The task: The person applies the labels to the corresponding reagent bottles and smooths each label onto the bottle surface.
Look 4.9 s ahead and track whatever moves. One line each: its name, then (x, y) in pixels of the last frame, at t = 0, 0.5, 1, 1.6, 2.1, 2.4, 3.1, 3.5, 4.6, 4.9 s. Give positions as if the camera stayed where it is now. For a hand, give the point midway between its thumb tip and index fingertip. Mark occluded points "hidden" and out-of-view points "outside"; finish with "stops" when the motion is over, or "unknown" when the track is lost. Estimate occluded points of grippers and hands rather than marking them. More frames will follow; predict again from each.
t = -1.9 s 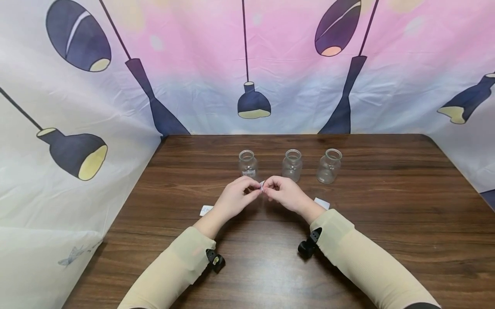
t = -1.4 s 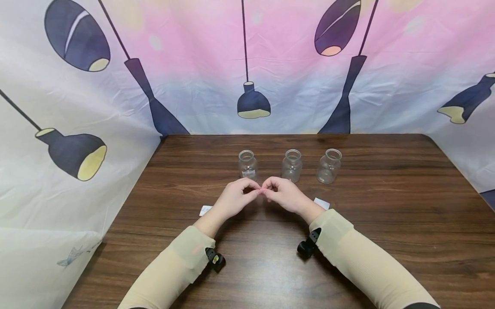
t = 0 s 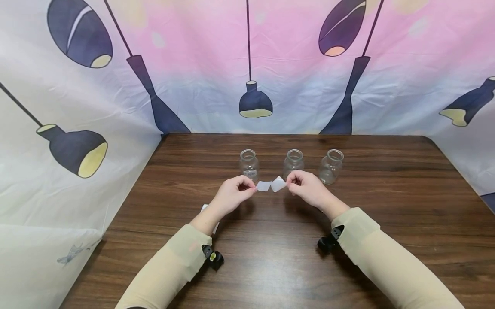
white handwritten label: (263, 186) (262, 188) (262, 188) (264, 186) (267, 186) (270, 183) (277, 184) (280, 183) (285, 184) (285, 184)
white label backing paper: (278, 184) (295, 189) (307, 195) (317, 201) (306, 208) stops
left hand: (249, 190) (247, 190) (247, 189) (248, 188) (252, 187) (255, 186) (262, 185) (268, 188) (274, 183) (275, 184)
right hand: (283, 187) (296, 191) (308, 196) (320, 202) (319, 198) (309, 192) (289, 188) (283, 186) stops

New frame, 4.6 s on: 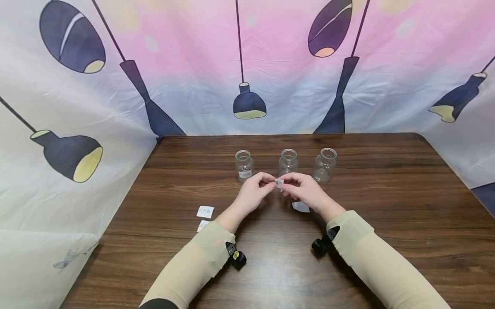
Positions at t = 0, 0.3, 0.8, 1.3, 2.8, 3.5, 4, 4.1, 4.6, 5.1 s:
white handwritten label: (279, 183) (280, 184) (283, 181) (286, 179) (287, 175) (288, 175) (286, 177) stops
left hand: (269, 182) (270, 184) (270, 181) (274, 178) (274, 175) (277, 163) (274, 164) (273, 164) (269, 165) (272, 168)
right hand: (273, 184) (275, 184) (285, 183) (288, 180) (289, 175) (288, 165) (287, 167) (287, 167) (286, 171) (284, 170)

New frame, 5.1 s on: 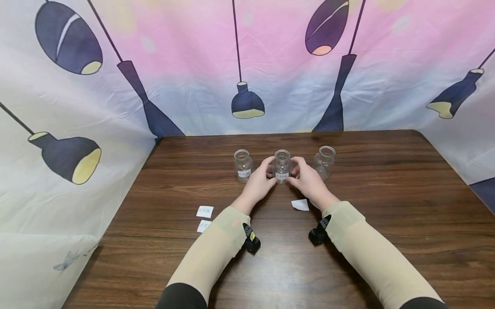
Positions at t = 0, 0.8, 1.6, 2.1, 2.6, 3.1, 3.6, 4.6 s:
left hand: (271, 167) (269, 167) (266, 171) (257, 173) (246, 180) (230, 186) (214, 191) (202, 208)
right hand: (283, 169) (284, 169) (287, 173) (281, 175) (279, 178) (278, 179) (280, 181) (283, 184)

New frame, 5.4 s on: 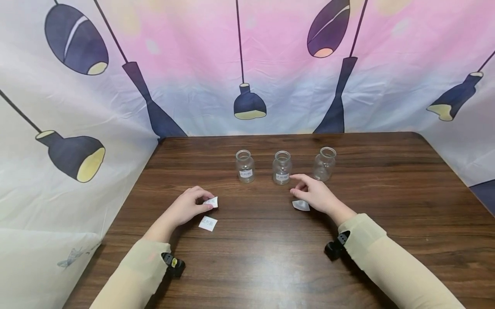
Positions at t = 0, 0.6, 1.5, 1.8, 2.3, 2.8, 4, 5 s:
white handwritten label: (211, 203) (232, 193) (264, 191) (270, 190) (275, 192) hidden (275, 188) (280, 187)
left hand: (207, 203) (227, 194) (258, 192) (263, 192) (269, 192) (271, 192) (261, 190) (265, 187)
right hand: (284, 184) (278, 186) (268, 192) (270, 194) (273, 196) (273, 196) (293, 194) (295, 193)

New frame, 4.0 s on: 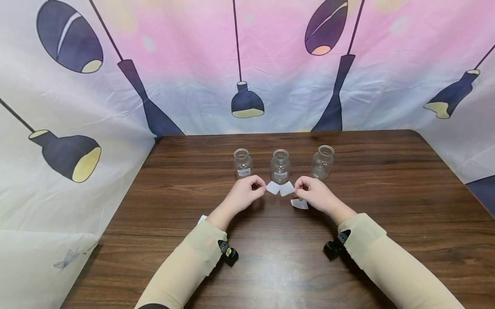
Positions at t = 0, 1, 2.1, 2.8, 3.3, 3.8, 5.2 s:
white handwritten label: (273, 187) (279, 186) (288, 184) (293, 183) (301, 179) (311, 176) (324, 172)
left hand: (259, 189) (263, 186) (281, 184) (283, 182) (289, 179) (297, 176) (310, 172)
right hand: (291, 193) (293, 192) (285, 182) (289, 180) (298, 177) (311, 174) (326, 171)

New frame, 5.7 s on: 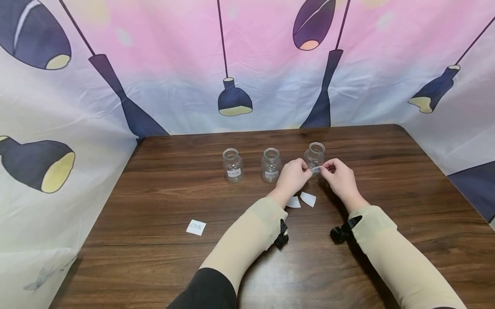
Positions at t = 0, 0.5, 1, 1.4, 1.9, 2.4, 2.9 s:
left hand: (302, 170) (304, 159) stops

